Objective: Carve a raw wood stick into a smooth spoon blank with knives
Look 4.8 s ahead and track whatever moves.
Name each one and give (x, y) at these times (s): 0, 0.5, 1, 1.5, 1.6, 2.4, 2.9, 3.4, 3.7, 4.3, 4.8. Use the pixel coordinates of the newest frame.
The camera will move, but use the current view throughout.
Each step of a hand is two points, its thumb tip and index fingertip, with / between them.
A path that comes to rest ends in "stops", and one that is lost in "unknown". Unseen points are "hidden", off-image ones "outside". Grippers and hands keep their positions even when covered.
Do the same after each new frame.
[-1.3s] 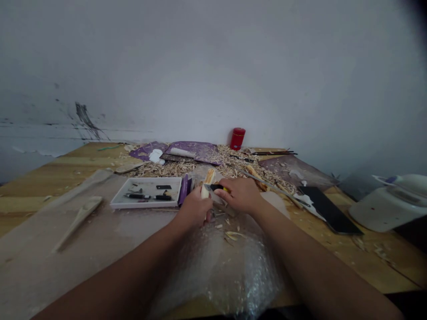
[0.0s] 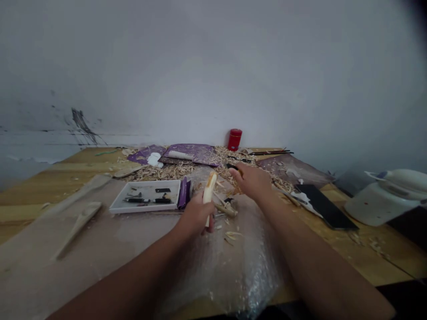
pale wooden stick: (208, 196) (204, 193) (214, 202) (204, 194) stops
black and yellow utility knife: (235, 167) (218, 188) (247, 160) (219, 188) (220, 186) (222, 178) (224, 177) (221, 186) (225, 174) (226, 180) (222, 186)
left hand: (213, 208)/(215, 202) (208, 199)/(209, 197) (221, 219)/(224, 209) (212, 202)/(210, 197) (212, 204)/(211, 199) (217, 209)/(216, 205) (212, 199)/(213, 200) (210, 200)/(209, 200) (214, 206)/(214, 205) (215, 201)/(215, 198) (215, 206)/(215, 197)
right hand: (233, 170)/(238, 172) (213, 192)/(220, 190) (246, 162)/(247, 168) (214, 190)/(221, 191) (215, 189)/(222, 190) (226, 176)/(233, 176) (220, 180)/(226, 181) (216, 188)/(223, 186) (227, 175)/(233, 177) (221, 184)/(228, 184) (218, 187)/(224, 185)

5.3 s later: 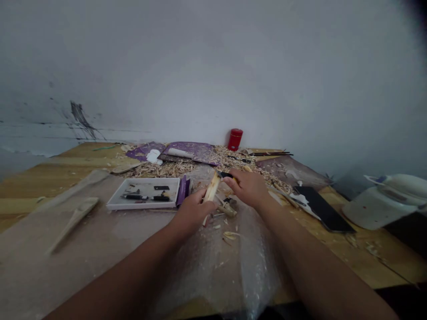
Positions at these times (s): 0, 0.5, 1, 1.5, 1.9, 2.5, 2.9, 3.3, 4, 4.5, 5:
black and yellow utility knife: (229, 175) (219, 187) (243, 163) (222, 182) (227, 175) (220, 187) (226, 175) (227, 176) (219, 186) (227, 172) (226, 181)
left hand: (216, 203)/(217, 200) (212, 201)/(213, 197) (221, 215)/(223, 206) (215, 204)/(214, 202) (220, 211)/(222, 206) (213, 198)/(215, 198) (219, 207)/(219, 207) (215, 202)/(215, 199) (212, 197)/(213, 197) (217, 204)/(218, 205) (217, 199)/(217, 201)
right hand: (225, 178)/(231, 180) (214, 192)/(220, 190) (240, 166)/(243, 171) (219, 186)/(226, 187) (228, 175)/(232, 177) (217, 190)/(224, 189) (226, 179)/(232, 180) (224, 180)/(224, 173) (213, 190)/(221, 187) (226, 176)/(232, 177) (219, 185)/(226, 185)

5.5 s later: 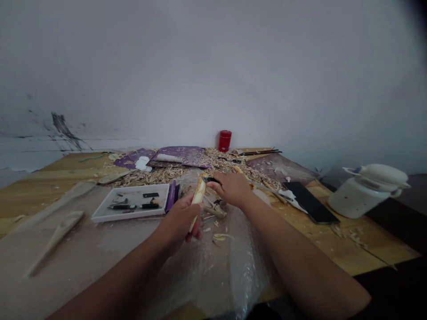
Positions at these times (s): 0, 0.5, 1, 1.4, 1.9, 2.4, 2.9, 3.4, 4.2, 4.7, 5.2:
pale wooden stick: (197, 199) (197, 197) (197, 197) (200, 203) (194, 198) (208, 210) (194, 196) (193, 195) (195, 199) (193, 196) (212, 212)
black and yellow utility knife: (213, 180) (213, 178) (213, 177) (243, 159) (212, 181) (224, 171) (212, 184) (210, 183) (212, 183) (208, 189) (235, 165)
left hand: (205, 204)/(206, 205) (204, 202)/(205, 205) (203, 202)/(205, 205) (206, 208)/(207, 215) (205, 202)/(207, 204) (213, 223)/(213, 221) (198, 197)/(203, 203) (199, 199)/(198, 210) (204, 201)/(206, 203) (201, 201)/(202, 204) (214, 216)/(212, 221)
right hand: (208, 184)/(216, 183) (208, 181)/(214, 180) (207, 182)/(215, 179) (235, 163)/(241, 167) (209, 185)/(214, 185) (220, 174)/(226, 176) (207, 189)/(215, 187) (208, 185)/(215, 182) (208, 188)/(216, 186) (203, 194)/(211, 190) (226, 168)/(233, 171)

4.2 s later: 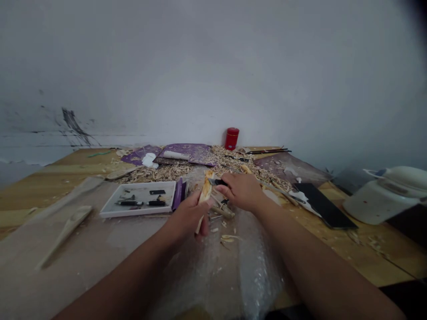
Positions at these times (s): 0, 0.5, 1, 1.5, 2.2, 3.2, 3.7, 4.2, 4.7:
pale wooden stick: (204, 198) (201, 194) (221, 213) (202, 198) (203, 198) (211, 206) (205, 198) stops
black and yellow utility knife: (221, 182) (216, 188) (244, 164) (217, 187) (218, 188) (253, 160) (223, 181) (224, 181) (229, 173)
left hand: (213, 201)/(215, 202) (210, 201)/(211, 204) (223, 217)/(221, 221) (209, 200)/(211, 207) (210, 204)/(209, 211) (217, 207)/(215, 216) (215, 204)/(216, 206) (214, 208)/(214, 213) (212, 200)/(214, 208)
right hand: (217, 188)/(224, 185) (212, 194)/(219, 189) (235, 167)/(242, 170) (213, 191)/(220, 189) (213, 193)/(220, 190) (245, 162)/(251, 167) (218, 185)/(225, 184) (221, 184)/(226, 183) (224, 177)/(230, 180)

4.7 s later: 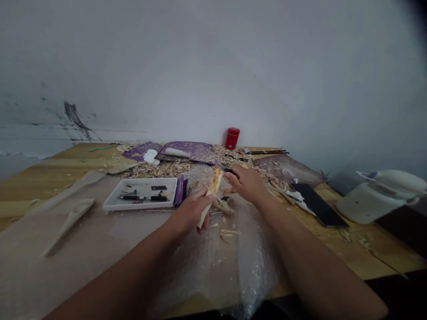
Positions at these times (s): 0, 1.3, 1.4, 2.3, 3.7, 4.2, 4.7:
pale wooden stick: (209, 196) (206, 195) (204, 192) (200, 193) hidden (220, 216) (202, 197)
black and yellow utility knife: (230, 171) (221, 179) (219, 178) (218, 185) (211, 195) (238, 166) (217, 188)
left hand: (214, 195)/(216, 203) (215, 195)/(215, 196) (215, 195)/(211, 197) (211, 203)/(210, 195) unknown
right hand: (225, 174)/(231, 178) (216, 182)/(221, 183) (216, 182)/(221, 183) (213, 189)/(219, 189) (207, 199)/(214, 197) (229, 171)/(235, 176) (213, 191)/(218, 191)

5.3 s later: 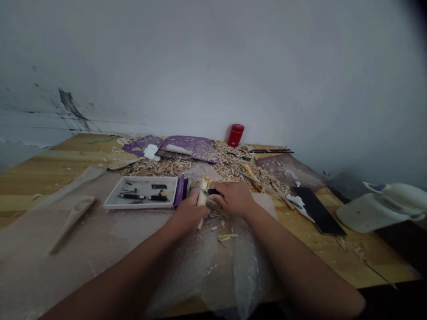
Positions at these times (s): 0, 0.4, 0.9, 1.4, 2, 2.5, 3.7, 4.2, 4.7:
pale wooden stick: (202, 202) (203, 201) (202, 204) (203, 204) (205, 207) (203, 206) (201, 208) (200, 212) (196, 214)
black and yellow utility knife: (214, 191) (217, 185) (219, 182) (219, 186) (219, 185) (220, 182) (216, 193) (217, 187) (218, 185)
left hand: (207, 212)/(208, 205) (211, 211)/(214, 203) (213, 212)/(213, 207) (212, 205)/(212, 204) (215, 211)/(217, 208) (215, 210)/(214, 210) (210, 206)/(210, 203) stops
right hand: (210, 195)/(217, 192) (213, 190)/(219, 187) (217, 185)/(224, 182) (215, 192)/(220, 190) (215, 191)/(220, 187) (217, 186)/(223, 180) (212, 199)/(216, 195) (214, 193)/(219, 187) (213, 192)/(221, 186)

